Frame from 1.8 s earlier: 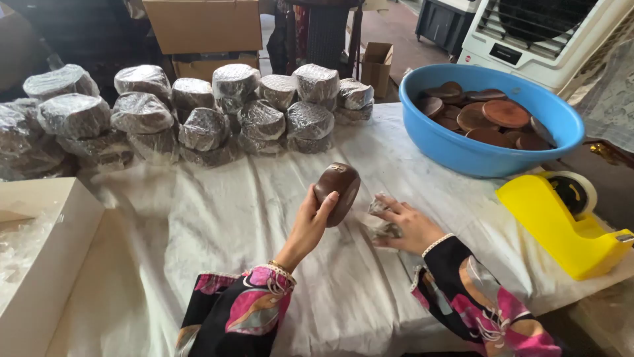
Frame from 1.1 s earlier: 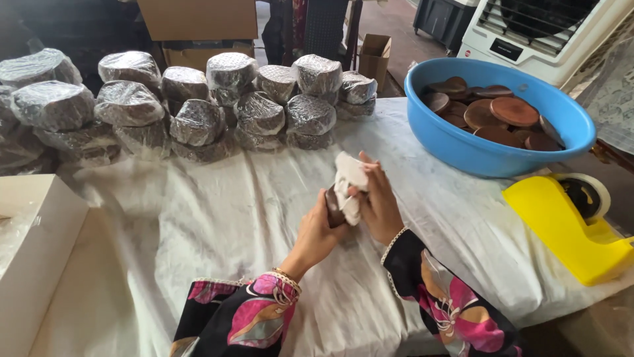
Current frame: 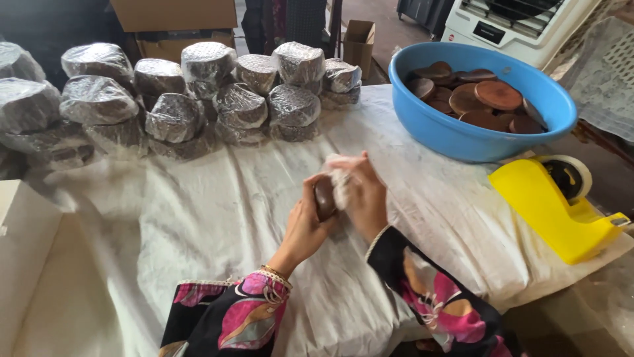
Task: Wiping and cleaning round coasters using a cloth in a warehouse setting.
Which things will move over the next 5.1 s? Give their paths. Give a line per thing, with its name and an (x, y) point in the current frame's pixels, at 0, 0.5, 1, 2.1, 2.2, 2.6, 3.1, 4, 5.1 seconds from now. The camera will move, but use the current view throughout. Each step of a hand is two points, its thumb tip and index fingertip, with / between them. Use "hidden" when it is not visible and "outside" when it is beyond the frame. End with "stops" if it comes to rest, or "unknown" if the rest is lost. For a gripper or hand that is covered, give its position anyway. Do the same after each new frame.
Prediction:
brown wooden coaster holder: (326, 198) (323, 195) (332, 192) (329, 182) (335, 202) (336, 200) (329, 183) (309, 172) (315, 176)
white wiping cloth: (342, 181) (337, 173) (346, 157) (342, 200) (344, 202) (341, 201) (366, 185) (379, 194) (362, 196)
left hand: (337, 216)/(321, 176) (330, 216)/(316, 174) (340, 211)/(324, 171) (307, 190)/(314, 154) (312, 185)/(304, 150) (300, 176)/(297, 153) (345, 225)/(306, 152) (311, 201)/(324, 165) (334, 207)/(279, 154)
right hand: (349, 174)/(335, 163) (324, 195)/(328, 171) (346, 181)/(344, 166) (322, 201)/(333, 191) (322, 203)/(334, 190) (316, 209)/(322, 189) (350, 180)/(344, 184) (383, 156)/(387, 180) (345, 182)/(342, 177)

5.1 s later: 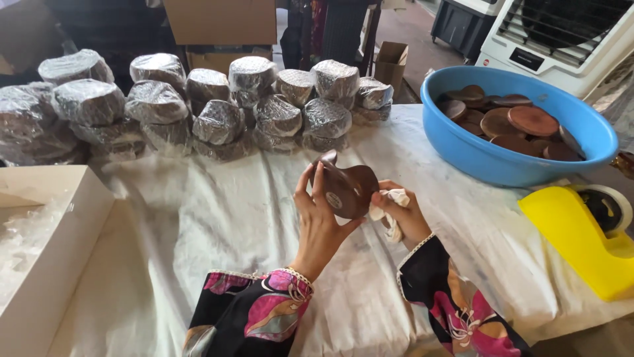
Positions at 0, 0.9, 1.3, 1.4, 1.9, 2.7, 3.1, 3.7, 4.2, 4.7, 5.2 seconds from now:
brown wooden coaster holder: (347, 187) (351, 194) (356, 201) (348, 208) (353, 207) (345, 217) (358, 204) (351, 201) (359, 208) (343, 195) (368, 203)
white wiping cloth: (390, 210) (384, 183) (385, 186) (356, 200) (382, 187) (352, 197) (339, 205) (343, 201) (377, 189) (372, 184) (368, 203)
left hand: (363, 219)/(316, 165) (361, 211)/(335, 203) (360, 219)/(343, 202) (353, 221)/(342, 190) (355, 232)/(358, 209) (353, 222)/(350, 215) (354, 223)/(350, 215) (355, 219)/(352, 216) (357, 236)/(356, 216) (351, 219)/(383, 189) (392, 248)/(340, 170)
right hand: (375, 196)/(371, 191) (396, 183)/(395, 176) (388, 194)/(387, 173) (370, 202)/(367, 184) (385, 187)/(385, 180) (355, 211)/(356, 197) (332, 224)/(337, 198) (347, 223)/(346, 200) (390, 183)/(376, 181) (372, 195)/(368, 188) (362, 211)/(363, 192)

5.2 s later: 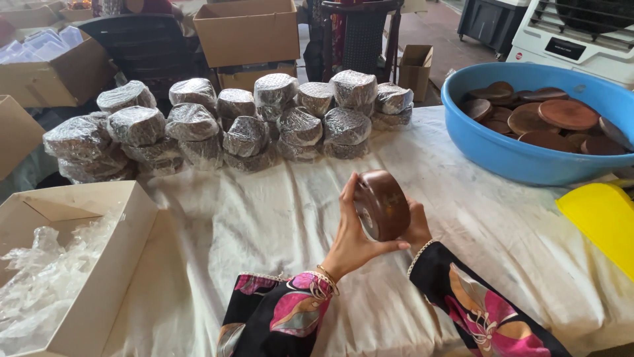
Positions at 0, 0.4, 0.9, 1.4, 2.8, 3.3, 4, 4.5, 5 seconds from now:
brown wooden coaster holder: (382, 205) (363, 197) (369, 208) (358, 196) (373, 203) (377, 204) (382, 210) (388, 210) (376, 204)
white wiping cloth: (385, 206) (381, 222) (396, 191) (365, 212) (379, 228) (388, 233) hidden hidden hidden
left hand: (406, 248)/(351, 174) (366, 200)/(341, 174) (347, 191)/(379, 194) (340, 184)/(370, 186) (365, 201)/(365, 183) (379, 211)/(365, 174) (377, 213)/(372, 186) (401, 239)/(374, 180) (398, 238)/(358, 175)
right hand: (379, 214)/(379, 195) (368, 221)/(369, 202) (393, 208)/(414, 184) (365, 221)/(359, 209) (376, 224)/(373, 212) (388, 217)/(381, 205) (382, 218)/(383, 198) (402, 198)/(385, 193) (393, 196)/(381, 192)

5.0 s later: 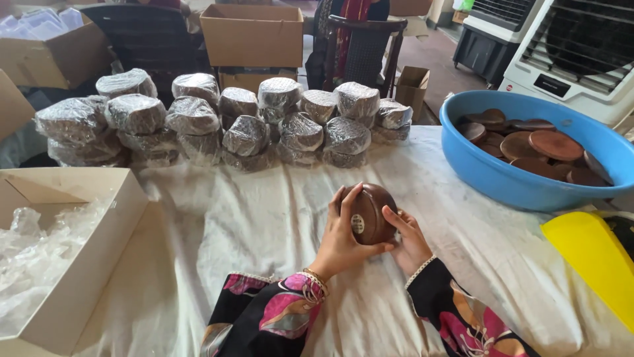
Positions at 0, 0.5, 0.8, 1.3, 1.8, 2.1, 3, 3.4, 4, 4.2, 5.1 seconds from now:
brown wooden coaster holder: (371, 214) (375, 223) (367, 218) (369, 226) (377, 228) (368, 220) (359, 223) (363, 224) (369, 224) (370, 220) (366, 231)
white wiping cloth: hidden hidden (390, 202) (383, 229) (389, 230) (393, 231) (376, 234) (380, 235) (394, 226) (396, 228) (380, 244)
left hand: (390, 249)/(356, 184) (389, 240)/(350, 189) (369, 219)/(348, 193) (356, 208)/(376, 201) (378, 230)/(366, 191) (375, 226)/(353, 183) (344, 202)/(370, 202) (350, 207)/(361, 188) (369, 221)/(355, 188) (368, 217)/(354, 183) (357, 213)/(369, 195)
right hand: (388, 208)/(376, 204) (382, 214)/(374, 210) (400, 198)/(395, 191) (374, 230)/(378, 211) (383, 218)/(374, 204) (395, 211)/(380, 207) (363, 231)/(365, 213) (368, 242)/(367, 224) (402, 204)/(377, 204) (389, 211)/(376, 208) (369, 250)/(368, 226)

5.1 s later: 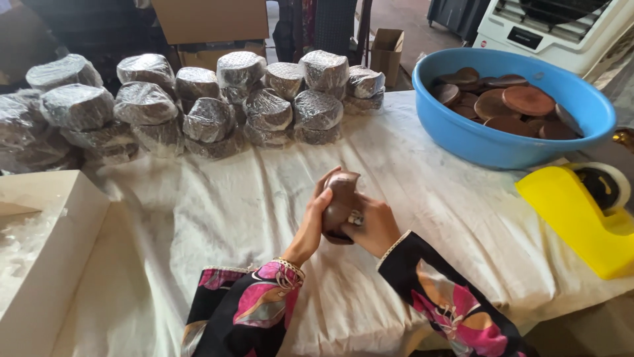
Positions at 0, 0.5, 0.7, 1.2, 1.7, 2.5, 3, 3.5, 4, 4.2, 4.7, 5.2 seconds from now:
brown wooden coaster holder: (340, 206) (342, 201) (339, 195) (350, 194) (330, 202) (322, 190) (338, 192) (342, 188) (349, 204) (333, 190) (335, 198) (341, 202)
white wiping cloth: (356, 217) (365, 209) (362, 211) (383, 208) (347, 171) (343, 185) (372, 212) (376, 198) (369, 180) (337, 198) (345, 207) (349, 209)
left hand: (328, 189)/(340, 168) (340, 198)/(325, 164) (341, 196)/(321, 158) (324, 181)/(330, 183) (318, 181)/(322, 188) (306, 176)/(312, 188) (361, 232)/(347, 218) (367, 227)/(313, 157) (328, 184)/(358, 184) (302, 173)/(347, 176) (323, 180)/(352, 180) (322, 181)/(351, 181)
right hand: (345, 224)/(342, 201) (378, 175)/(341, 185) (356, 195)/(343, 184) (388, 170)/(368, 173) (342, 199)/(343, 183) (338, 201)/(337, 168) (368, 183)/(359, 163) (363, 192)/(359, 175) (373, 199)/(385, 167) (336, 232)/(343, 189) (323, 241)/(340, 196) (343, 220)/(341, 205)

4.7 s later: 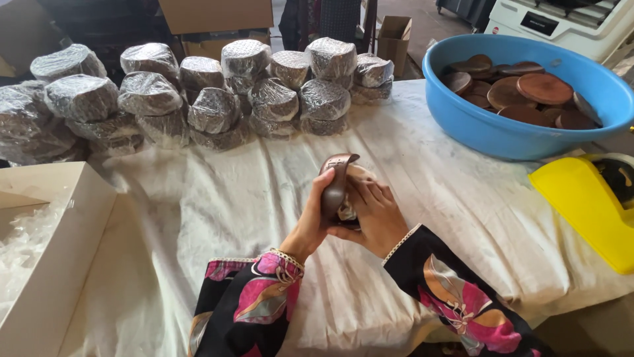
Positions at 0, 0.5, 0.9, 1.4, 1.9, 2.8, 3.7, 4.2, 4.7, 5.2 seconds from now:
brown wooden coaster holder: (340, 189) (347, 193) (353, 202) (343, 190) (342, 192) (338, 191) (341, 190) (307, 182) (318, 178) (316, 173)
white wiping cloth: (351, 198) (354, 200) (358, 205) (344, 213) (352, 204) (352, 210) (357, 223) (385, 176) (382, 185) (365, 209)
left hand: (328, 171)/(357, 171) (327, 172)/(356, 172) (337, 178)/(366, 177) (324, 173)/(353, 176) (326, 173)/(357, 170) (324, 174)/(353, 172) (338, 186)/(326, 155) (295, 171)/(276, 159) (328, 198)/(285, 175) (371, 215)/(377, 178)
right hand: (328, 232)/(346, 187) (348, 212)/(347, 196) (360, 199)/(375, 177) (353, 214)/(347, 201) (345, 204)/(347, 184) (346, 212)/(342, 201) (352, 205)/(340, 186) (401, 164)/(392, 159) (394, 171)/(386, 169) (365, 197)/(358, 190)

